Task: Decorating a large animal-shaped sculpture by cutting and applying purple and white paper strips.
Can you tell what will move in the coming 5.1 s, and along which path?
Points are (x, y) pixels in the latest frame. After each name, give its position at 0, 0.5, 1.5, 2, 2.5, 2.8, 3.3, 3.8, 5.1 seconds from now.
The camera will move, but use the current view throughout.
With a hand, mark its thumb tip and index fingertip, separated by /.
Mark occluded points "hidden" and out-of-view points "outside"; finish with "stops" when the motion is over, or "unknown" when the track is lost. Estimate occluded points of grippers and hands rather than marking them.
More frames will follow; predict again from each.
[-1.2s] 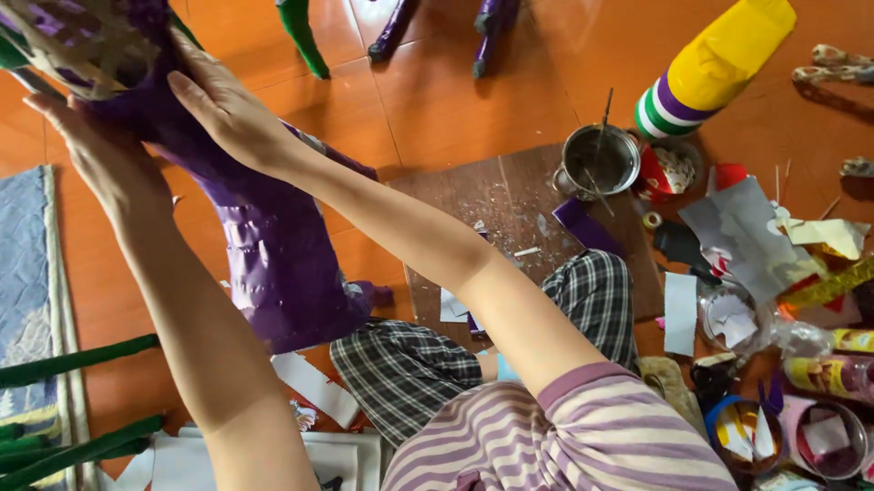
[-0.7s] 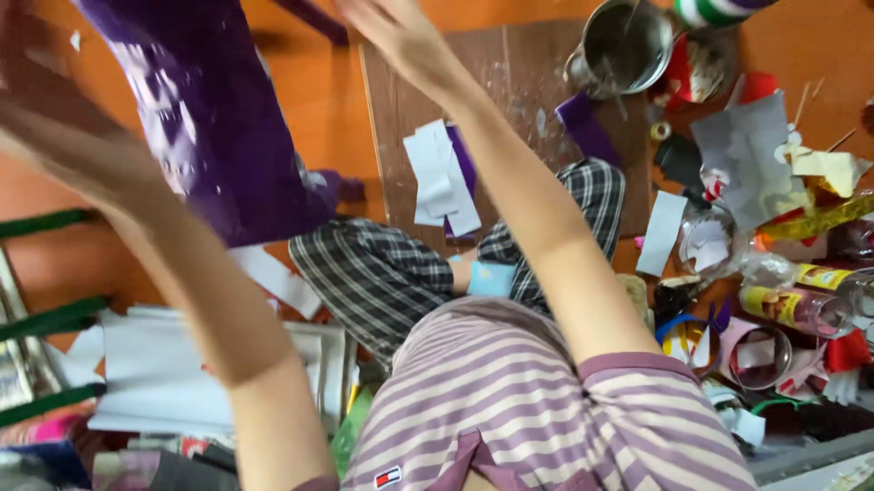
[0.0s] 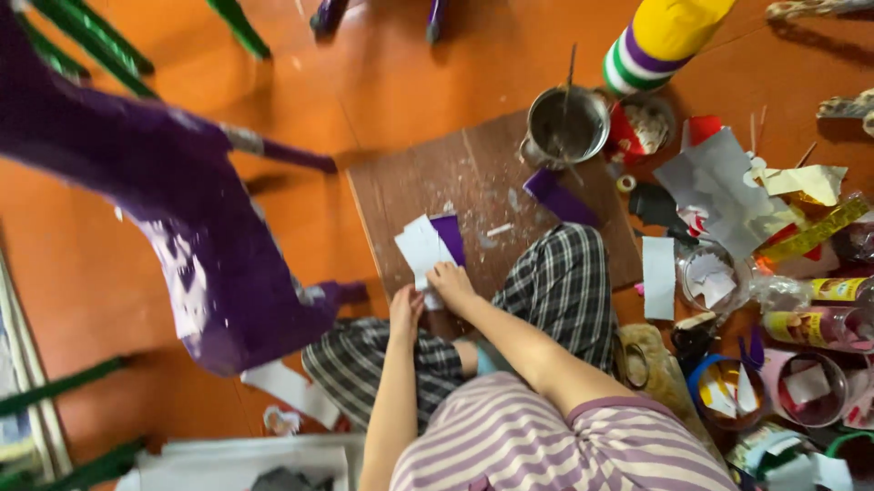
thin wooden glue applicator stick: (568, 162) (568, 162) (552, 145) (536, 149) (547, 141) (545, 141) (543, 143) stops
left hand: (408, 281)/(413, 280) (424, 280)/(419, 278) (410, 265)/(411, 263) (416, 265)/(413, 261) (422, 263)/(415, 258) (423, 269)/(412, 257) (422, 271)/(410, 256) (424, 275)/(412, 258) (420, 263)/(412, 261)
right hand: (432, 280)/(430, 277) (426, 294)/(421, 284) (555, 166)/(553, 157) (543, 174)/(532, 174) (541, 171)/(545, 169) (540, 171)/(543, 169) (540, 173)/(542, 170) stops

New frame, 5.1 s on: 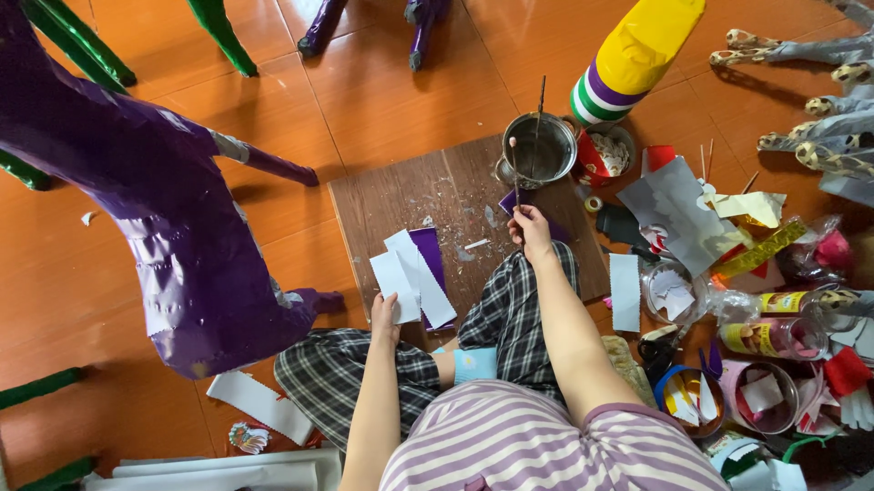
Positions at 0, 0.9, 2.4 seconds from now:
short white paper strip: (393, 286) (385, 264) (391, 284)
thin wooden glue applicator stick: (515, 180) (514, 181) (398, 275)
left hand: (397, 289)/(389, 287) (396, 294)/(373, 271) (393, 301)/(400, 295)
right hand: (513, 209)/(515, 206) (513, 211)/(514, 206) (427, 286)/(413, 280)

